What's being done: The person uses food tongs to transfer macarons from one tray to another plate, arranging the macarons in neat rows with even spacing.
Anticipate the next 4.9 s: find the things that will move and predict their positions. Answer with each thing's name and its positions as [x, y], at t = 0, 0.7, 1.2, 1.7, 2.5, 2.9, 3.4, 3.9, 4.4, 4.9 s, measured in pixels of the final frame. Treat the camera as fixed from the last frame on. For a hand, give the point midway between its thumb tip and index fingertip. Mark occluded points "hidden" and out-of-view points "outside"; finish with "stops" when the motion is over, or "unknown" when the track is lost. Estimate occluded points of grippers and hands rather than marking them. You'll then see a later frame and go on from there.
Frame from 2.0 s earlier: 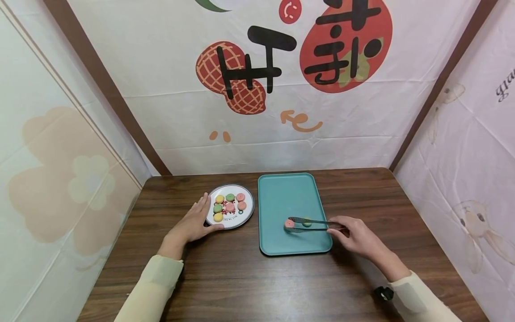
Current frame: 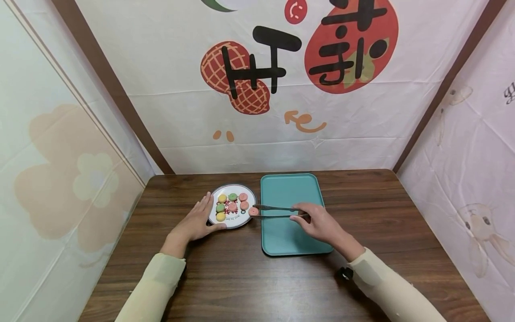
black food tongs: [280, 212] [270, 211] [264, 213] [258, 213] [255, 213] [253, 213] [253, 213] [253, 212] [255, 211] [262, 210]
pink macaron: [253, 212] [244, 212] [240, 214] [236, 214] stops
right hand: [280, 214] [268, 213] [262, 214] [258, 214] [253, 214] [252, 213] [251, 214] [251, 214] [253, 213] [260, 212]

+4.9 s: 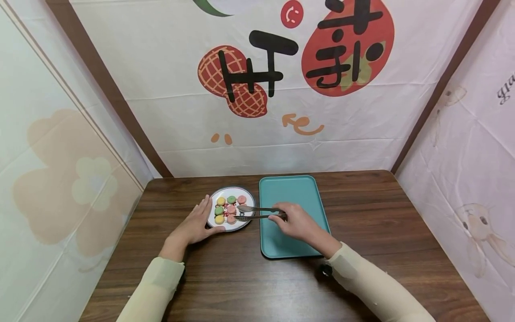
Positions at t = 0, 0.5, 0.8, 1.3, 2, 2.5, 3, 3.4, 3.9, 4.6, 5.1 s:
black food tongs: [261, 213] [268, 212] [274, 211] [284, 211] [300, 212] [310, 212] [318, 215] [323, 218] [329, 222] stops
right hand: [259, 215] [267, 213] [273, 213] [283, 214] [298, 215] [309, 216] [317, 219] [324, 223] [329, 226] [333, 230] [333, 230]

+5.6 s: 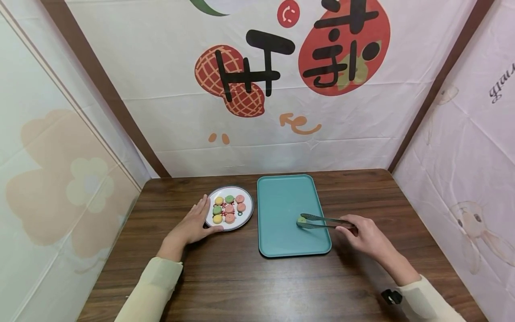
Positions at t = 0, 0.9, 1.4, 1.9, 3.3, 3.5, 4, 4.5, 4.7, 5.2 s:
black food tongs: [326, 223] [315, 220] [308, 218] [301, 216] [280, 210] [278, 210] [269, 210] [265, 210] stops
green macaron: [302, 220] [291, 216] [283, 214] [276, 213] [256, 210] [254, 211] [247, 212] stops
right hand: [327, 226] [316, 222] [308, 221] [301, 218] [278, 211] [276, 211] [267, 211] [262, 211] stops

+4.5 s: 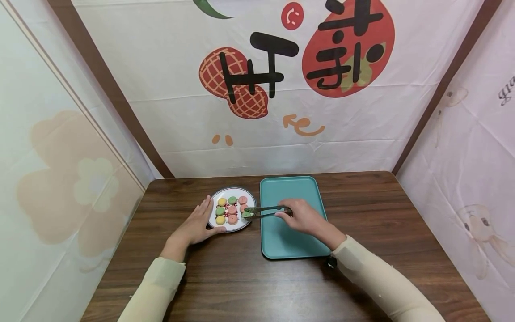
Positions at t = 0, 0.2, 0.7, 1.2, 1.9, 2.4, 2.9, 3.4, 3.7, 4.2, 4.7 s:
black food tongs: [268, 211] [266, 211] [265, 210] [264, 210] [263, 210] [261, 210] [260, 211] [261, 211] [264, 210] [280, 208] hidden
right hand: [265, 212] [264, 211] [262, 211] [262, 210] [260, 209] [259, 210] [257, 211] [259, 211] [262, 210] [277, 208] unknown

